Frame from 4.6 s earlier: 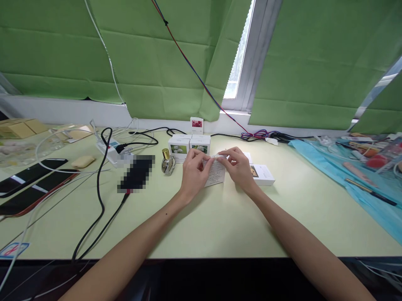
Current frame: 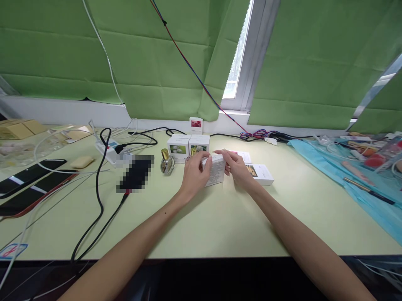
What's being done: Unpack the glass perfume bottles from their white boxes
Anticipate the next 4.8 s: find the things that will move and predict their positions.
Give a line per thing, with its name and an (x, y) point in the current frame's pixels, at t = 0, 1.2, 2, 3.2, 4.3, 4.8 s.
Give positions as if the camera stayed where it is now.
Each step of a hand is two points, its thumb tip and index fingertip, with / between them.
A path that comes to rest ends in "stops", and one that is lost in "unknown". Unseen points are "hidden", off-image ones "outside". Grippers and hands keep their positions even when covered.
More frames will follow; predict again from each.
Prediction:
white perfume box with dark green floral picture: (214, 170) (215, 171) (217, 170) (215, 167) (213, 161) (207, 157)
pinkish glass perfume bottle with gold cap: (192, 157) (192, 157) (192, 157) (194, 158) (199, 167) (204, 169)
left hand: (211, 158)/(212, 159) (208, 160)/(213, 158) (214, 160)/(215, 160) (201, 162)/(192, 148) (202, 168)/(199, 163) (208, 168)/(203, 171)
right hand: (222, 151)/(214, 154) (219, 154)/(216, 156) (216, 156)/(215, 149) (213, 166)/(215, 157) (216, 169)/(221, 151) (214, 170)/(214, 162)

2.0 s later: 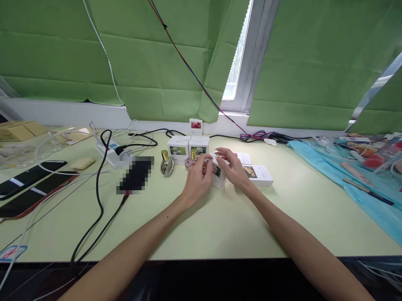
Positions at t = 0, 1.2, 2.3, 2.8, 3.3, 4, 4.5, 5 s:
white perfume box with dark green floral picture: (217, 171) (214, 168) (213, 162) (207, 158) (204, 158) (198, 154) stops
pinkish glass perfume bottle with gold cap: (192, 160) (194, 160) (199, 168) (204, 170) (205, 170) stops
left hand: (213, 162)/(215, 161) (201, 164)/(192, 149) (201, 169)/(199, 164) (208, 170)/(203, 172) (211, 169)/(204, 173) (210, 169)/(203, 172) (210, 168)/(203, 170) (212, 166)/(205, 173)
right hand: (216, 157)/(215, 151) (213, 167)/(215, 158) (216, 170)/(221, 152) (214, 171)/(214, 163) (214, 170)/(215, 164) (209, 177)/(208, 161) (213, 172)/(209, 160) (218, 167)/(214, 160)

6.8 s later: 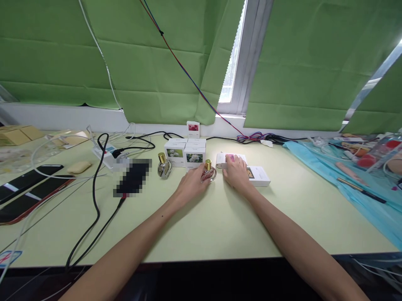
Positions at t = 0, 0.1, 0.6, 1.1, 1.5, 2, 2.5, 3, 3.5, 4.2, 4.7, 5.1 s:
white perfume box with pink floral picture: (231, 161) (230, 161) (230, 161) (230, 161) (229, 160) (225, 159) stops
left hand: (208, 179)/(209, 174) (208, 179)/(208, 176) (205, 181)/(205, 177) (204, 181)/(203, 177) (203, 181)/(202, 176) (205, 179)/(203, 176) (206, 178)/(204, 174) (208, 178)/(205, 169) (208, 178)/(204, 162) stops

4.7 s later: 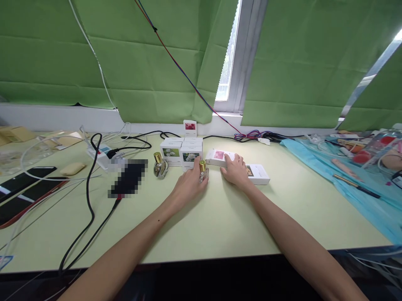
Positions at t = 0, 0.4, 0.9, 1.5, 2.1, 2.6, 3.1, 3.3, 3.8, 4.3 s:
right hand: (223, 167)/(225, 155) (222, 167)/(225, 154) (222, 167)/(225, 155) (226, 165)/(220, 154) (229, 168)/(218, 157) (224, 167)/(219, 158) (226, 170)/(222, 161) (227, 170)/(222, 162) (214, 165)/(219, 158) (211, 170)/(218, 155)

